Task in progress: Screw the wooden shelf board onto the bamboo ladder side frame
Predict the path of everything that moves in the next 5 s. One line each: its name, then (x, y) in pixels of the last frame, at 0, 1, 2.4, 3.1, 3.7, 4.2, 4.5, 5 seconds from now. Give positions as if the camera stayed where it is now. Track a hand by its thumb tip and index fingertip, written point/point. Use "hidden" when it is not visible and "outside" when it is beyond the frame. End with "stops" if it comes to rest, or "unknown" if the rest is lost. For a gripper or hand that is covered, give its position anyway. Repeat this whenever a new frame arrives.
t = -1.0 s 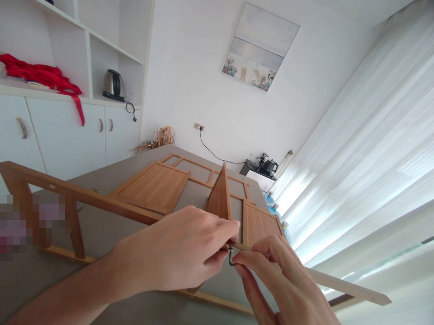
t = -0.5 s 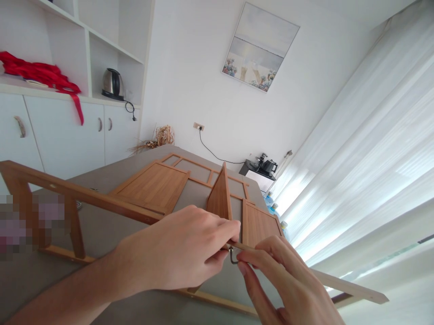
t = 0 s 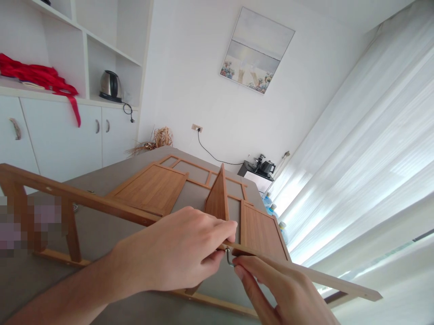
right hand: (244, 268)/(236, 279) (248, 266)/(236, 272) (248, 269)/(234, 275) (245, 267)/(236, 274) (245, 266)/(230, 264) (247, 264)/(238, 268) (247, 266)/(235, 268) (245, 267)/(238, 282)

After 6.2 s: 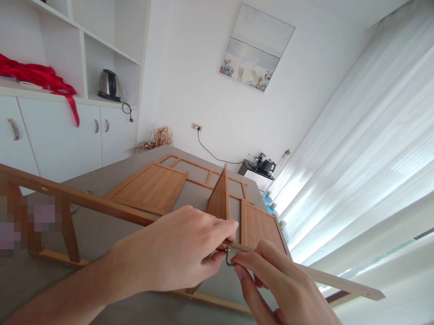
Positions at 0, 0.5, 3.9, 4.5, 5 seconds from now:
right hand: (246, 265)/(235, 271) (245, 265)/(233, 267) (247, 260)/(236, 267) (243, 258)/(235, 266) (243, 260)/(232, 262)

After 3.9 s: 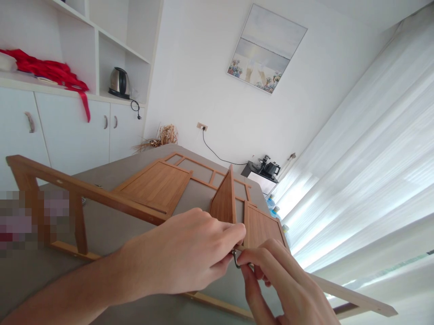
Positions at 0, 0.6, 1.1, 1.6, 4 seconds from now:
left hand: (229, 251)/(240, 239) (226, 251)/(241, 237) (226, 250)/(240, 237) (227, 250)/(239, 238) (201, 286)/(233, 276)

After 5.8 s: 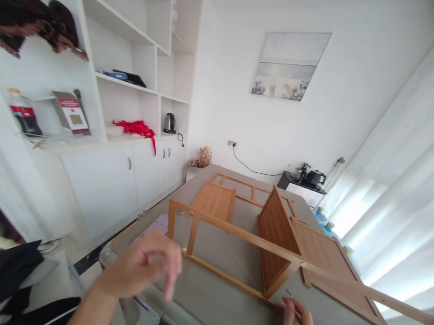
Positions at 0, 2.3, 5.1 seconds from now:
left hand: (173, 265)/(170, 288) (192, 324)/outside (256, 297)/(267, 292)

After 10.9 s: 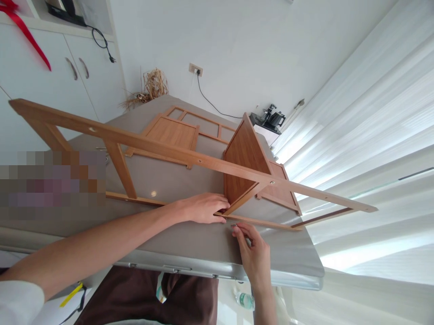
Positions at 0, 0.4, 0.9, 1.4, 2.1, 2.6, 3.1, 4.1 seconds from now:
right hand: (238, 229)/(237, 226) (239, 225)/(235, 226) (234, 228)/(229, 228) (234, 229)/(228, 230) (232, 229)/(228, 227) (232, 230)/(229, 229) (232, 230)/(229, 230) (231, 229)/(230, 233)

